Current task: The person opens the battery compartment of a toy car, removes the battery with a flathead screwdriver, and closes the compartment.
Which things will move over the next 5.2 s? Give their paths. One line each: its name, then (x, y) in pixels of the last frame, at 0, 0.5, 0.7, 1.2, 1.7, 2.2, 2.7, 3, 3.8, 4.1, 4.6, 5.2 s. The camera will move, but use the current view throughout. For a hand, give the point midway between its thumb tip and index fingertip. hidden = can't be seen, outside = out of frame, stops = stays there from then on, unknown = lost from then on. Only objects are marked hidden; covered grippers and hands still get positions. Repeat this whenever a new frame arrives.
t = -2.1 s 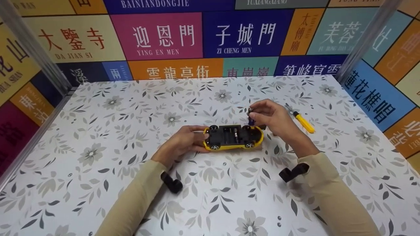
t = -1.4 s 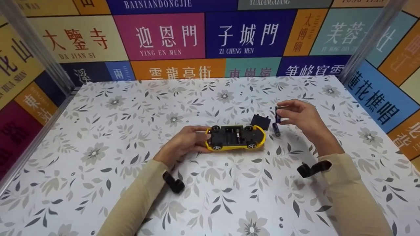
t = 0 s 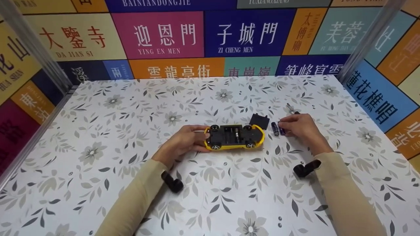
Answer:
right hand: (283, 120) (282, 120) (282, 119) (277, 110) (260, 115) (246, 127) (241, 130) stops

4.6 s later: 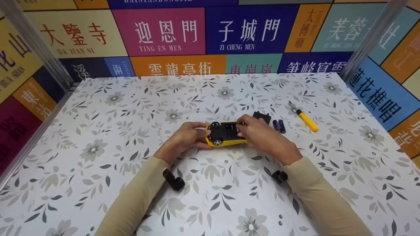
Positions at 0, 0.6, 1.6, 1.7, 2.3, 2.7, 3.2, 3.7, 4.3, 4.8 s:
black and gold battery: (238, 130) (238, 130) hidden hidden hidden hidden (240, 131) (243, 128) (270, 112) (284, 113)
right hand: (240, 129) (240, 129) (243, 130) (243, 130) (240, 131) (240, 137) (242, 131) (246, 121) (273, 101) (287, 103)

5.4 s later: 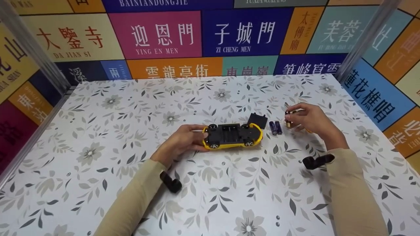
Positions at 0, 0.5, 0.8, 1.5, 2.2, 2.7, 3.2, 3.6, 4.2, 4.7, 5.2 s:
yellow toy car: (232, 136) (232, 136) (232, 136) (232, 136) (233, 136) (232, 136) (231, 132) (228, 124) (227, 118) (226, 109) (231, 113)
left hand: (212, 129) (212, 129) (212, 129) (212, 129) (212, 129) (212, 129) (210, 125) (207, 119) (205, 114) (206, 112) (215, 120)
right hand: (288, 111) (288, 117) (286, 118) (285, 119) (287, 118) (290, 113) (281, 108) (269, 106) (260, 108) (261, 102) (262, 103)

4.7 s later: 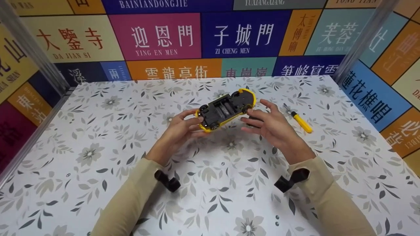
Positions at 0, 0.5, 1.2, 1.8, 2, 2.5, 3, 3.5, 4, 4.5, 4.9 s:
yellow toy car: (226, 110) (230, 114) (232, 118) (229, 128) (228, 130) (226, 135) (225, 137) (223, 136) (219, 133) stops
left hand: (206, 112) (214, 121) (217, 130) (217, 123) (215, 117) (217, 120) (218, 122) (215, 121) (211, 120) stops
right hand: (260, 102) (261, 104) (256, 104) (249, 108) (247, 110) (242, 113) (240, 115) (243, 110) (253, 105) (256, 99) (262, 105)

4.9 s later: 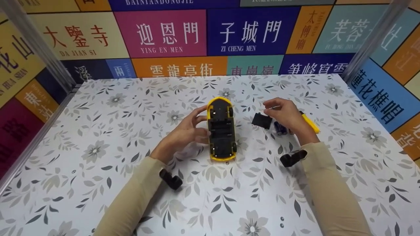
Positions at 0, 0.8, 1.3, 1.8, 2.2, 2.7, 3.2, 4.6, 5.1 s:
black battery cover: (262, 121) (262, 121) (261, 120) (259, 117) (257, 113) (253, 110) (248, 112) (223, 127) (222, 129)
right hand: (268, 104) (272, 114) (271, 115) (269, 109) (267, 104) (263, 102) (258, 102) (234, 116) (231, 118)

